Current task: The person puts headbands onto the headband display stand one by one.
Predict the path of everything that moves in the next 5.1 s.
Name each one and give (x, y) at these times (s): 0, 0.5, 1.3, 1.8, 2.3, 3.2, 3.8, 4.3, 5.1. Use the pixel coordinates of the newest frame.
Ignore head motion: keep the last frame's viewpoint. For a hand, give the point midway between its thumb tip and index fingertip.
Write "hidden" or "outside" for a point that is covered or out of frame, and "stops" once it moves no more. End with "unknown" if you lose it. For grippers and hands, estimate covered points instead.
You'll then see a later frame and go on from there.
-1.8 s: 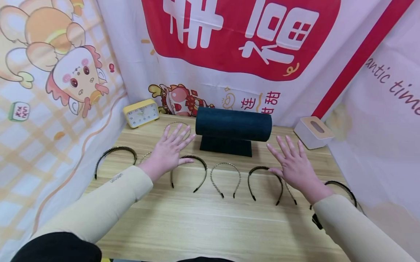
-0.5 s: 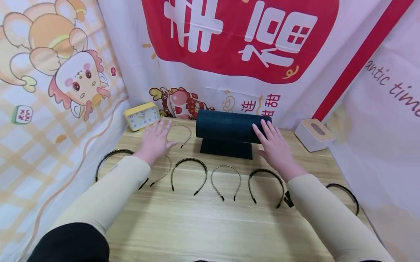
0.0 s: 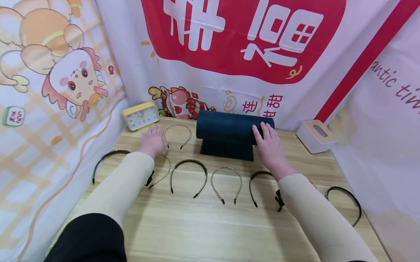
thin gold twisted headband: (178, 125) (178, 125) (181, 125) (181, 114) (176, 112) (178, 115) (184, 123) (190, 122) (206, 117)
left hand: (163, 134) (164, 141) (166, 135) (171, 121) (177, 112) (180, 115) (183, 117) (188, 119) (203, 121)

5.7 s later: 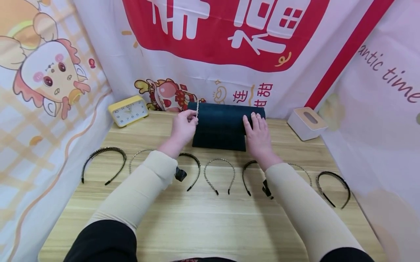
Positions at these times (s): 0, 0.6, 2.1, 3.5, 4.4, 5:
thin gold twisted headband: (198, 111) (212, 112) (220, 117) (223, 119) stops
dark bronze beaded headband: (108, 149) (108, 149) (108, 149) (107, 150) (129, 133) (147, 118)
left hand: (195, 116) (209, 118) (219, 120) (93, 154) unknown

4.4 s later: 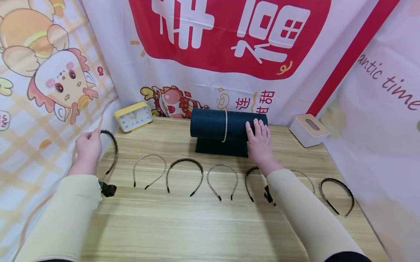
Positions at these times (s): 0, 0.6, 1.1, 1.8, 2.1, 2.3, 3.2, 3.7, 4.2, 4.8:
dark bronze beaded headband: (136, 136) (154, 123) (179, 118) (189, 118) (192, 117) (194, 116) (205, 123) (203, 123) (217, 124) (222, 125)

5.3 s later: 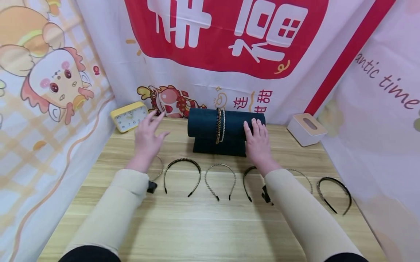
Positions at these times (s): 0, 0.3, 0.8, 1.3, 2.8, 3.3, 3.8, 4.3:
thin gold twisted headband: (160, 160) (160, 160) (147, 155) (147, 146) (178, 122) (190, 118) (200, 119) (202, 123)
left hand: (165, 123) (140, 147) (137, 156) (139, 144) (174, 122) (188, 117) (198, 119) (200, 124)

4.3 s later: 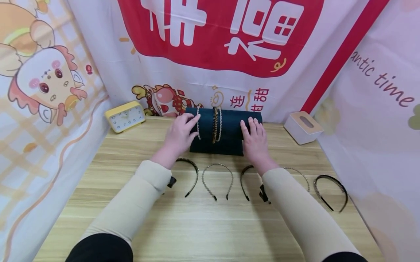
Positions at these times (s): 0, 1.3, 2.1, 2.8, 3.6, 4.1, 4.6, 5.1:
thin gold twisted headband: (198, 122) (208, 123) stops
dark bronze beaded headband: (184, 159) (184, 159) (180, 159) (172, 154) (160, 139) (174, 122) (186, 119) (198, 120)
left hand: (197, 124) (199, 125) (175, 157) (165, 155) (160, 137) (172, 124) (185, 121) (196, 124)

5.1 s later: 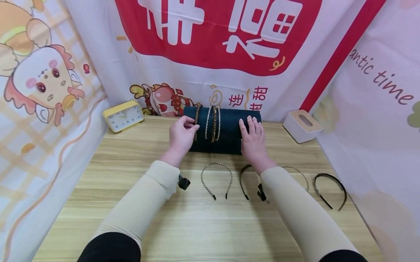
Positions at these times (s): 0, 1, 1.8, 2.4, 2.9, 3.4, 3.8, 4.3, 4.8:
thin gold twisted headband: (217, 163) (217, 163) (217, 163) (209, 162) (193, 157) (178, 152) (167, 134) (162, 140) (164, 144)
left hand: (194, 123) (197, 125) (202, 167) (195, 163) (184, 161) (175, 158) (163, 144) stops

